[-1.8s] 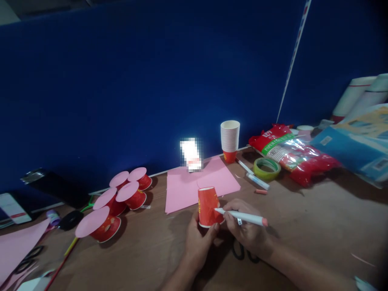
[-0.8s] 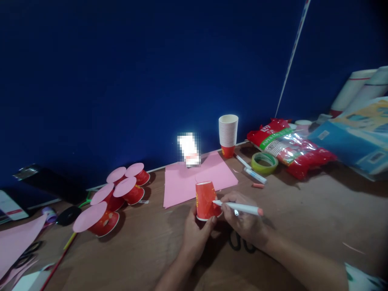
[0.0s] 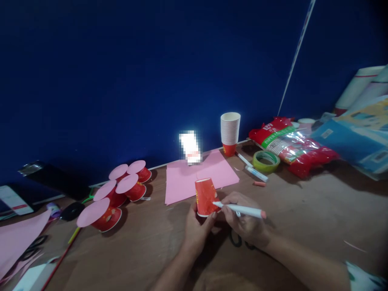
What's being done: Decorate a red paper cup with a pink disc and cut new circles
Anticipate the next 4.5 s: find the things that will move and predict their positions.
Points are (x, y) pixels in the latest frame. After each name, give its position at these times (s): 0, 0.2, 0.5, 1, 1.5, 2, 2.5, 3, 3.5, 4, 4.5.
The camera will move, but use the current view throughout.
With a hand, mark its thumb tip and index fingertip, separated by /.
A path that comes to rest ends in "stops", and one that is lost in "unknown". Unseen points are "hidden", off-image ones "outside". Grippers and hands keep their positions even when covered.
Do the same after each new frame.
white marker with orange end: (241, 209) (238, 213) (238, 213) (237, 212) (237, 212) (237, 211) (238, 211) (238, 211) (237, 211) (241, 208) (236, 217)

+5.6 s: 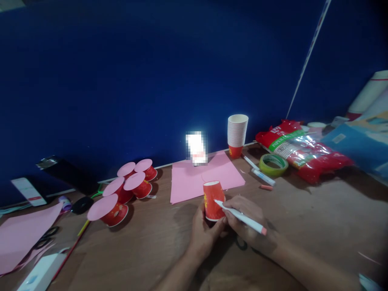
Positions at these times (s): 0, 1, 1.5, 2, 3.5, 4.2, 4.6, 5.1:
white marker with orange end: (242, 217) (242, 217) (244, 217) (242, 218) (242, 218) (245, 214) (244, 202) (238, 205)
left hand: (226, 217)/(215, 201) (227, 218)/(216, 202) (226, 217)/(215, 202) (227, 218)/(216, 202) (224, 215)/(214, 200) (224, 214)/(214, 201) (220, 213)/(206, 197) (218, 211)/(203, 194)
right hand: (228, 212)/(224, 209) (229, 212)/(224, 210) (231, 210)/(228, 211) (229, 211)/(225, 209) (228, 213)/(224, 212) (232, 207)/(228, 207) (235, 196)/(229, 189) (228, 201)/(223, 191)

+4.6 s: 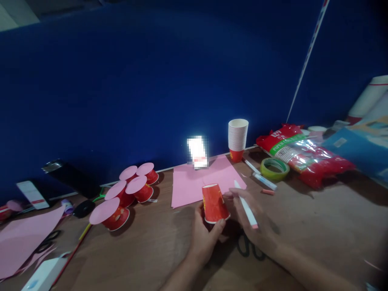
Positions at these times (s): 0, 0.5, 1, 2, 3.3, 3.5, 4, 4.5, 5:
red paper cup: (214, 203) (212, 200) (218, 205) (218, 199) (198, 195) (199, 195) (204, 199) (216, 198) (209, 224)
white marker with orange end: (246, 206) (239, 209) (245, 200) (249, 190) hidden hidden (256, 188) stops
black-handled scissors: (249, 246) (249, 246) (249, 246) (249, 246) (249, 246) (249, 246) (249, 246) (249, 246) (243, 231)
left hand: (221, 217)/(208, 201) (219, 216)/(204, 198) (224, 222)/(206, 198) (220, 218)/(203, 200) (188, 201)/(202, 198) (189, 201)/(204, 198) (191, 202)/(206, 202) (177, 199)/(191, 196) (160, 191)/(160, 189)
right hand: (236, 200)/(230, 193) (229, 205)/(225, 195) (232, 199)/(231, 185) (238, 189)/(237, 178) unknown

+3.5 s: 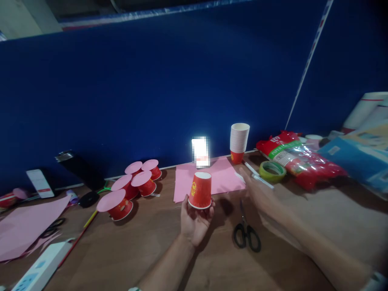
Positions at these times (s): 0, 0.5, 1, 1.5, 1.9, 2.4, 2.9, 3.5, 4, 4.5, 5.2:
red paper cup: (201, 190) (205, 194) (217, 193) (209, 217) (209, 216) (209, 216) (209, 216) (209, 216) (209, 216) (209, 216) (200, 213)
pink paper disc: (216, 178) (216, 178) (216, 178) (216, 178) (216, 178) (216, 178) (215, 179) (221, 185) (247, 245) (251, 236) (251, 236)
black-handled scissors: (245, 228) (245, 228) (245, 228) (242, 214) (247, 222) (269, 211) stops
left hand: (192, 194)/(206, 192) (194, 195)/(208, 195) (181, 191)/(193, 190) (165, 184)/(165, 182) (186, 193)/(186, 192) (188, 196)/(189, 195) stops
right hand: (245, 183)/(239, 176) (224, 203)/(224, 174) (215, 212)/(216, 179) (221, 234)/(221, 190) (245, 223)/(234, 195) (219, 184)/(219, 176) (218, 178)/(218, 173) (231, 185)/(227, 184) (267, 244)/(249, 238) (275, 230)/(256, 220) (206, 231)/(204, 200)

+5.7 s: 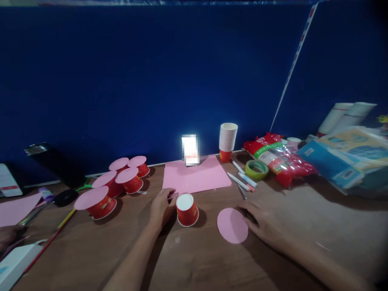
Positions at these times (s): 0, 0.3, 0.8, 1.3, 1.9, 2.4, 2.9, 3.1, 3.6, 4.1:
white and blue glue stick: (247, 179) (247, 179) (247, 178) (227, 201) (227, 231) (238, 247) (227, 232) (224, 226) (231, 234) (258, 211)
translucent glue stick cap: hidden hidden hidden (223, 191) (232, 223) (249, 171) (248, 178) stops
left hand: (177, 195)/(177, 192) (177, 195)/(177, 192) (160, 185)/(162, 184) (214, 216)/(213, 198) (230, 236)/(232, 231) (246, 259)/(244, 244) (228, 230)/(230, 223) (226, 226)/(227, 221) (231, 229)/(238, 227) (220, 242)/(230, 234)
right hand: (247, 216)/(238, 208) (248, 216)/(236, 209) (251, 182)/(250, 182) (232, 205)/(228, 194) (226, 224)/(228, 224) (248, 171)/(247, 172) (238, 198)/(233, 185) (231, 248)/(219, 232) (232, 247)/(222, 228) (258, 221)/(249, 205)

